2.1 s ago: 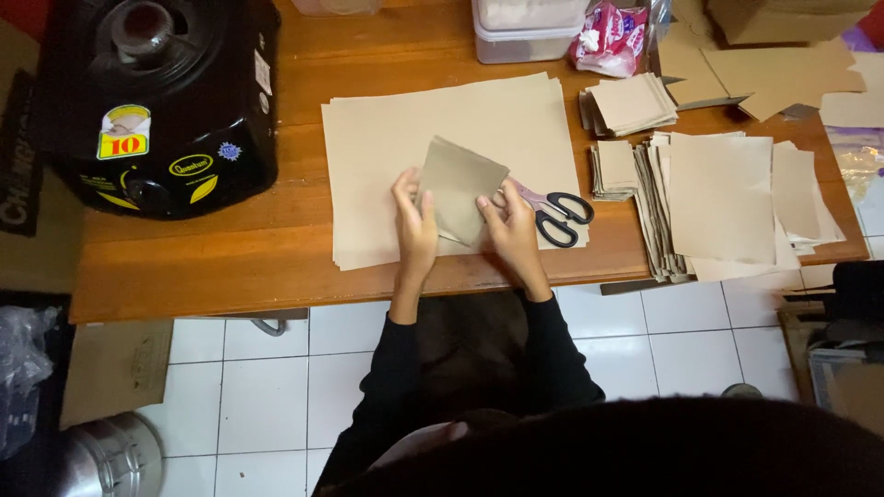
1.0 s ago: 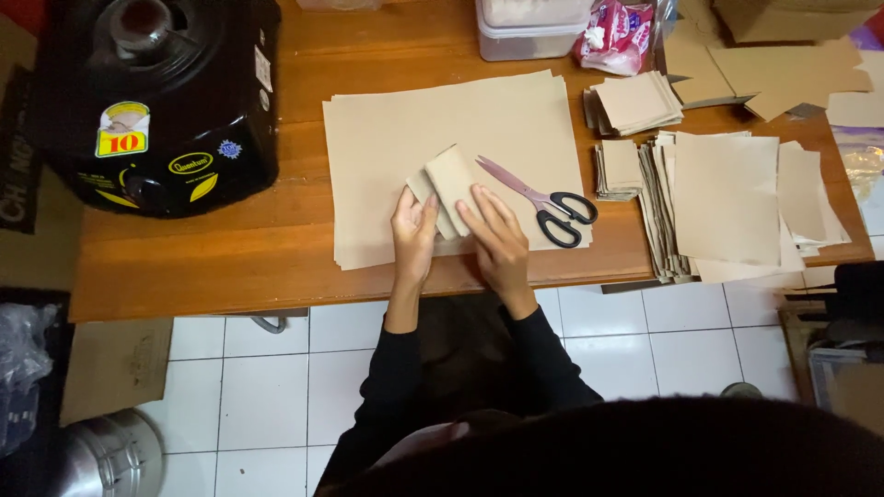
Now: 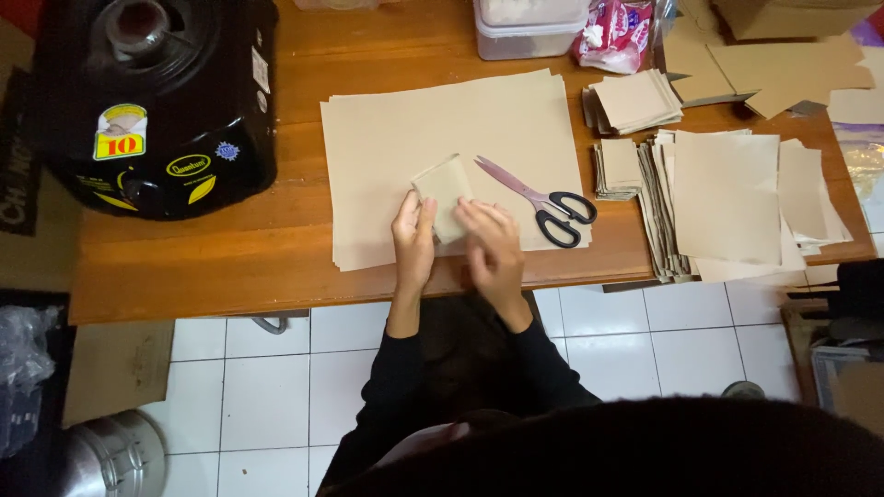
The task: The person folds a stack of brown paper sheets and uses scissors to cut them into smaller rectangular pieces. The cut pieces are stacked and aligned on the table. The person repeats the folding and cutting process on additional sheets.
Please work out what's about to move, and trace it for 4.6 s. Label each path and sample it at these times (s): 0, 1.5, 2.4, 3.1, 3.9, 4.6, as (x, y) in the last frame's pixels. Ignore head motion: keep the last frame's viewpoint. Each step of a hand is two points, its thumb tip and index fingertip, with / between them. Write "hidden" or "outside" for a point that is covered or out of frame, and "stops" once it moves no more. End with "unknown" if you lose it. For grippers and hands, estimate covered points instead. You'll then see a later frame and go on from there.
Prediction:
black-handled scissors: (537, 202) (538, 209) (487, 188) (504, 227) (476, 263) (473, 244)
small stack of brown paper: (446, 196) (447, 190) (426, 201) (407, 176) (410, 172) (415, 171)
left hand: (427, 199)/(435, 187) (424, 185)/(423, 165) (400, 196)/(415, 189) (409, 174)/(405, 157) (412, 169)/(416, 157) (422, 173)/(424, 163)
right hand: (474, 234)/(455, 210) (548, 235)/(575, 214) (454, 230)/(481, 207) (467, 274)/(497, 253) (494, 298)/(465, 297) (478, 267)/(469, 282)

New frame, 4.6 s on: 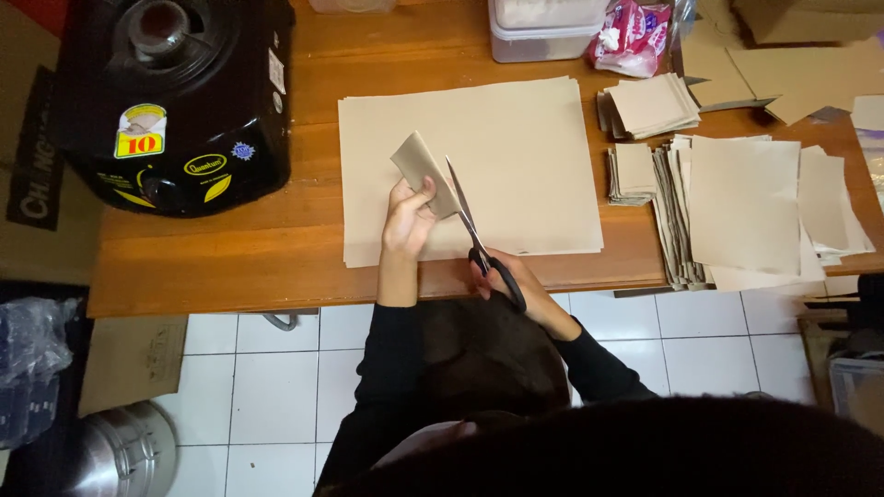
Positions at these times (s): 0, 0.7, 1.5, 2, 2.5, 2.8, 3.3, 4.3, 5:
black-handled scissors: (479, 247) (477, 240) (472, 234) (464, 228) (462, 220) (464, 209) (488, 207) (527, 209) (527, 209)
small stack of brown paper: (424, 174) (425, 177) (435, 186) (437, 186) (443, 191) (447, 193) (422, 179) (447, 181) (450, 178)
left hand: (431, 176)/(433, 165) (427, 177)/(430, 168) (445, 188)/(448, 174) (448, 188)/(452, 175) (455, 193)/(458, 181) (460, 195)/(461, 184) (435, 178)/(421, 178) (465, 182)/(447, 174) (442, 178)/(442, 182)
right hand: (485, 270)/(475, 285) (471, 267)/(484, 286) (468, 252)/(477, 280) (462, 243)/(475, 278) (460, 237)/(473, 273) (464, 223)/(471, 262) (488, 235)/(496, 251) (453, 187)/(470, 157) (472, 171)/(479, 162)

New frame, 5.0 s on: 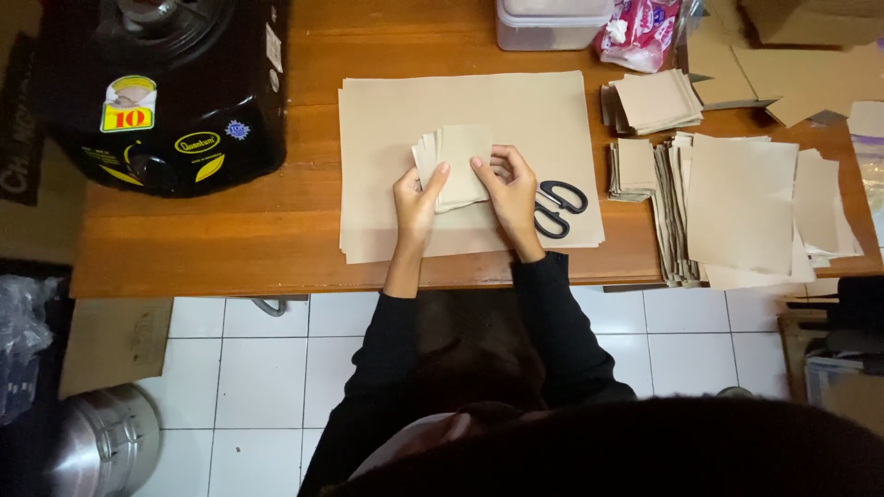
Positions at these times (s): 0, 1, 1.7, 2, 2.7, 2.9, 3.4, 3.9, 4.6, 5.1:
left hand: (447, 166)/(445, 170) (420, 174)/(416, 162) (450, 164)/(439, 149) (448, 166)/(444, 153) (440, 160)/(437, 167) (433, 159)/(437, 163) (427, 164)/(427, 171) (426, 165)/(431, 165) (433, 157)/(425, 160) (451, 162)/(436, 162)
right hand: (477, 159)/(485, 151) (473, 165)/(484, 161) (475, 161)/(486, 153) (477, 162)/(484, 147) (473, 158)/(478, 151) (479, 154)/(482, 150) (522, 152)/(529, 158) (455, 173)/(486, 135) (485, 162)/(512, 151) (490, 155)/(491, 161)

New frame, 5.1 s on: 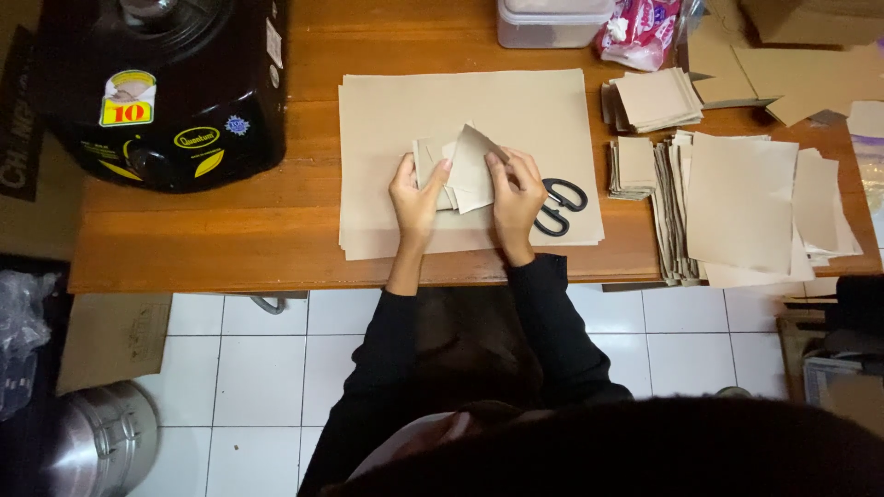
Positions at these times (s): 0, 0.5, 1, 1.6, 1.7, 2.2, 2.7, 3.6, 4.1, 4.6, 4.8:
small stack of brown paper: (460, 170) (448, 159) (456, 166) (460, 169) (460, 168) (463, 166) (464, 167) (506, 151) (498, 154) (450, 184) (454, 182)
left hand: (451, 159)/(437, 159) (437, 166)/(421, 158) (443, 157)/(430, 151) (441, 158)/(432, 148) (446, 160)/(427, 145) (431, 155)/(425, 138) (434, 164)/(427, 149) (433, 154)/(407, 140) (427, 155)/(403, 150) (452, 169)/(446, 153) (457, 169)/(442, 157)
right hand: (490, 152)/(492, 158) (457, 178)/(454, 153) (468, 165)/(490, 143) (470, 164)/(484, 155) (475, 161)/(487, 154) (479, 158)/(492, 155) (476, 160)/(488, 149) (515, 154)/(528, 144) (507, 154)/(513, 141) (453, 181)/(456, 158) (456, 176)/(462, 159)

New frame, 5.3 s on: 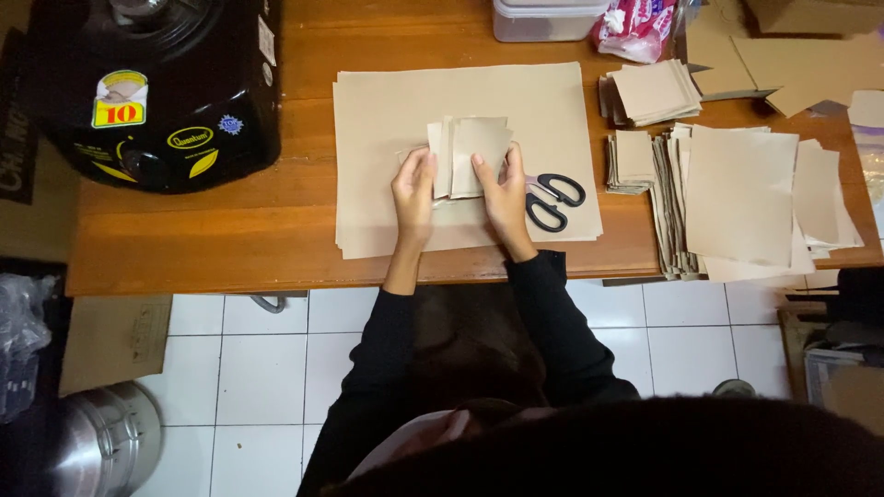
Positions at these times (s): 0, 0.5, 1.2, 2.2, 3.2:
small stack of brown paper: (470, 156) (462, 159) (512, 181) (690, 67) (664, 87)
left hand: (429, 154)/(435, 146) (456, 164)/(450, 144) (492, 174)/(485, 151) (617, 66)/(610, 49) (400, 184)/(380, 166)
right hand: (477, 152)/(489, 143) (480, 162)/(481, 138) (530, 186)/(534, 179) (690, 90)/(714, 92) (430, 184)/(443, 167)

